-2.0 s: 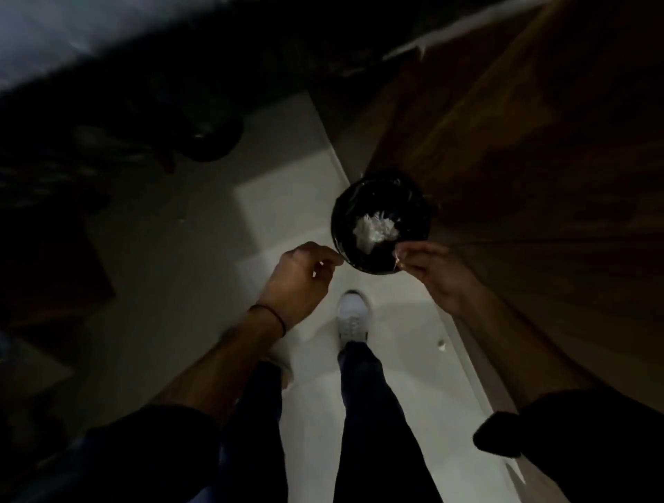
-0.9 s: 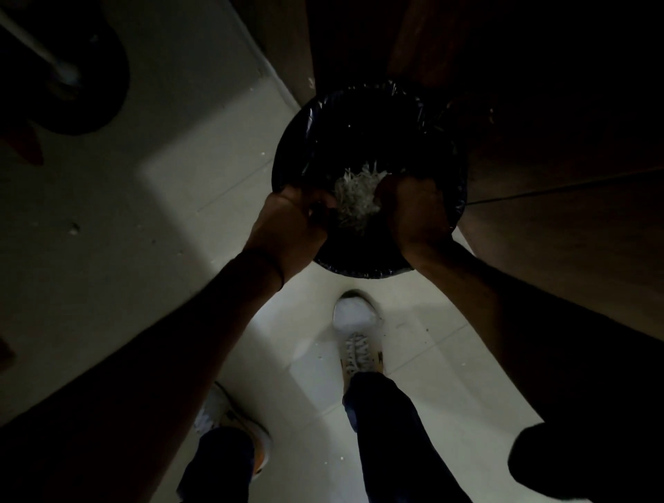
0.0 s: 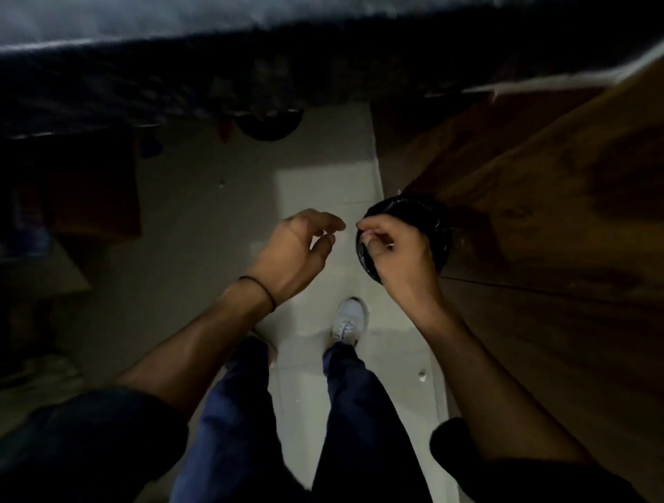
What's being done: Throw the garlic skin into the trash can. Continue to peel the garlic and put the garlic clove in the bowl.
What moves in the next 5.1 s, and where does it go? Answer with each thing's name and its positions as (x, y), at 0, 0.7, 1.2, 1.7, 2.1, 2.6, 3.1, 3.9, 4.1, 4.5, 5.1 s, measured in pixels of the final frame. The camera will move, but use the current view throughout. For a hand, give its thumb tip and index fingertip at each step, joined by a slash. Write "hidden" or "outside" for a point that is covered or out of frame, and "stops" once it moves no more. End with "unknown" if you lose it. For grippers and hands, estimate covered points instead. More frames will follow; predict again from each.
left hand: (329, 236)/(343, 228) outside outside outside outside outside outside outside outside outside outside
right hand: (371, 238)/(359, 226) outside outside outside outside outside outside outside outside outside outside

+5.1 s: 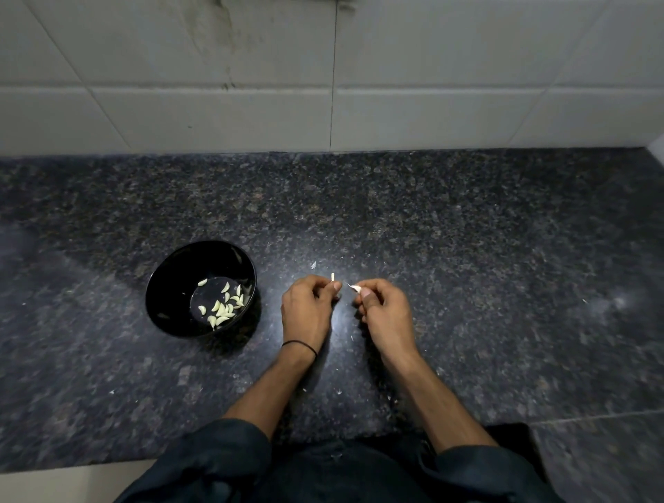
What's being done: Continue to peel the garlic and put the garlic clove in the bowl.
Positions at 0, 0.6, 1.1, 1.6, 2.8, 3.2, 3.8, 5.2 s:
small garlic clove: (356, 288) (345, 298) (341, 306) stops
left hand: (338, 281)/(337, 288) (340, 297)/(340, 299) (336, 302)/(335, 317) (336, 311)/(334, 319) (334, 303)/(335, 317) (332, 299)/(329, 312) (332, 301)/(334, 317) (341, 313)/(346, 317)
right hand: (362, 291)/(353, 293) (347, 290)/(346, 302) (348, 302)/(349, 315) (355, 301)/(357, 314) (350, 303)/(348, 313) (345, 297)/(341, 315) (354, 301)/(352, 318) (349, 312)/(346, 311)

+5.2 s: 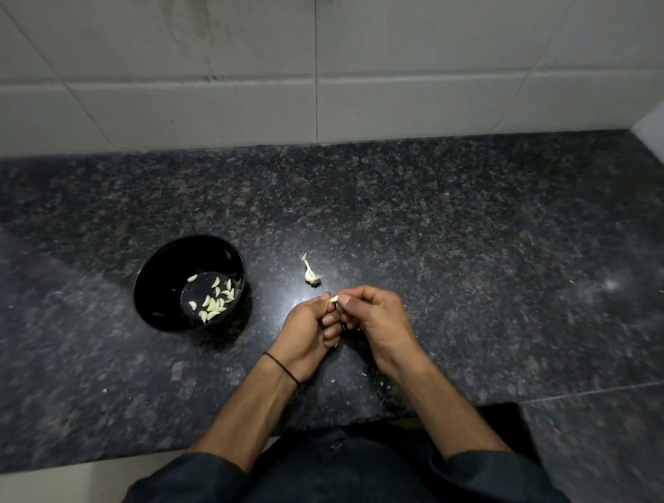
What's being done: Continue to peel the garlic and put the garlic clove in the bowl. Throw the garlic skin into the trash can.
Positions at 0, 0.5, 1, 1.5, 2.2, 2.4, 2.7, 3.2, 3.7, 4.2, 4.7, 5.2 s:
small garlic clove: (334, 299) (338, 303) (352, 296) (349, 295) (313, 305) (309, 303) stops
strip of papery garlic skin: hidden hidden (348, 320) (356, 322) (356, 322) (364, 327) (376, 335) (396, 349) (418, 363) outside outside outside
left hand: (332, 303)/(337, 306) (332, 302)/(333, 311) (339, 309)/(341, 311) (341, 303)/(344, 299) (306, 302)/(312, 304) (306, 303)/(310, 304) (292, 314)/(297, 305) (325, 334)/(333, 327) (370, 338)/(381, 336) outside outside outside
right hand: (339, 301)/(336, 300) (345, 302)/(342, 303) (359, 299)/(353, 297) (356, 297)/(354, 297) (356, 294)/(341, 289) (340, 317)/(331, 304) (384, 350)/(363, 335) (382, 350)/(368, 341) (417, 364)/(422, 352) outside outside outside

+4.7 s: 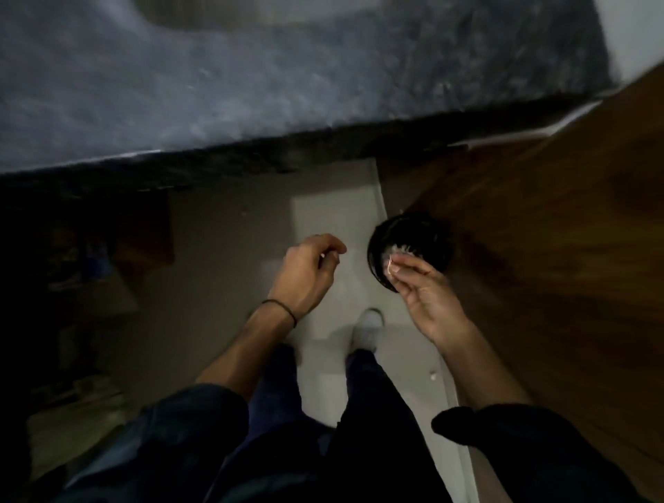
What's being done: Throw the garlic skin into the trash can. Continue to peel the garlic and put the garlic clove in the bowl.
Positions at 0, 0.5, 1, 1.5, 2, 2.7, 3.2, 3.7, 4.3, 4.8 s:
strip of papery garlic skin: (390, 265) (418, 269) hidden hidden hidden hidden hidden hidden hidden hidden
left hand: (329, 253)/(342, 251) (383, 267)/(391, 268) (378, 255)/(384, 255) (380, 256)/(387, 254) (359, 254)/(368, 250) outside outside outside outside outside
right hand: (390, 271)/(392, 258) (421, 275)/(420, 268) (412, 263)/(407, 260) (415, 268)/(411, 259) (386, 260)/(382, 252) outside outside outside outside outside

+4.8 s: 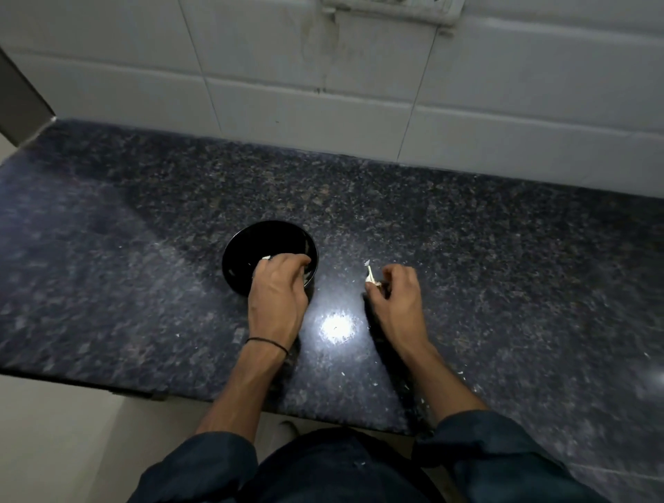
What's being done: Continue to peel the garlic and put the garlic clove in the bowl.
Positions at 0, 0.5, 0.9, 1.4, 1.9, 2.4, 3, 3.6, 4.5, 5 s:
garlic bulb remnant with stem: (371, 279) (372, 282) (374, 281) (379, 284) (387, 292) (382, 292) (371, 281) stops
small garlic clove: hidden hidden hidden hidden (393, 296) (403, 300) (403, 304) (399, 301) (411, 316) (400, 302)
left hand: (295, 271)/(306, 261) (360, 283)/(366, 275) (369, 288)/(370, 279) (378, 292)/(377, 283) (386, 299)/(390, 292) (383, 295)/(384, 290) (380, 279)/(383, 273) (394, 303)/(397, 301) (399, 313)/(409, 314) (392, 305)/(397, 301)
right hand: (372, 284)/(379, 276) (377, 290)/(375, 281) (381, 284)/(378, 282) (387, 288)/(383, 289) (392, 298)/(385, 299) (412, 296)/(400, 304) (409, 307)/(403, 299) (403, 298)/(399, 304) (410, 321)/(409, 321) (403, 299)/(396, 306)

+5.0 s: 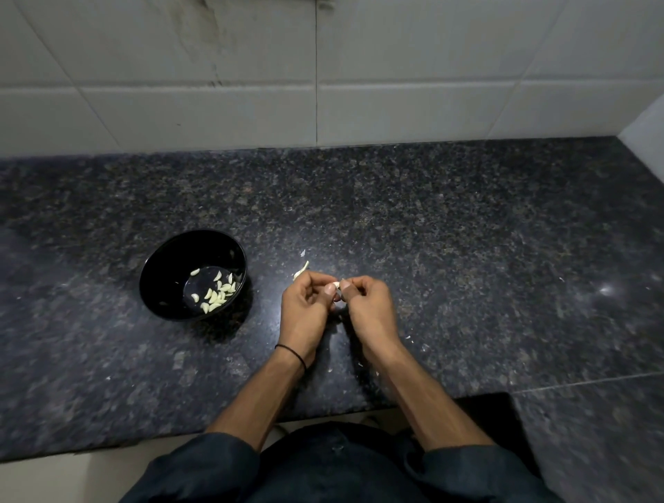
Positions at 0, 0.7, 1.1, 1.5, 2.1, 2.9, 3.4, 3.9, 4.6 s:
left hand: (331, 289)/(334, 285) (333, 286)/(337, 282) (328, 277)/(335, 290) (331, 272)/(335, 289) (326, 282)/(332, 301) (333, 279)/(329, 297) (330, 290)/(332, 297) (327, 297)/(330, 300) (332, 289)/(334, 291)
right hand: (339, 281)/(335, 289) (342, 285)/(338, 290) (340, 285)/(333, 293) (346, 282)/(347, 299) (335, 282)/(337, 294) (339, 290)/(340, 292) (342, 282)/(339, 287) (342, 286)/(336, 282) (347, 289)/(342, 291)

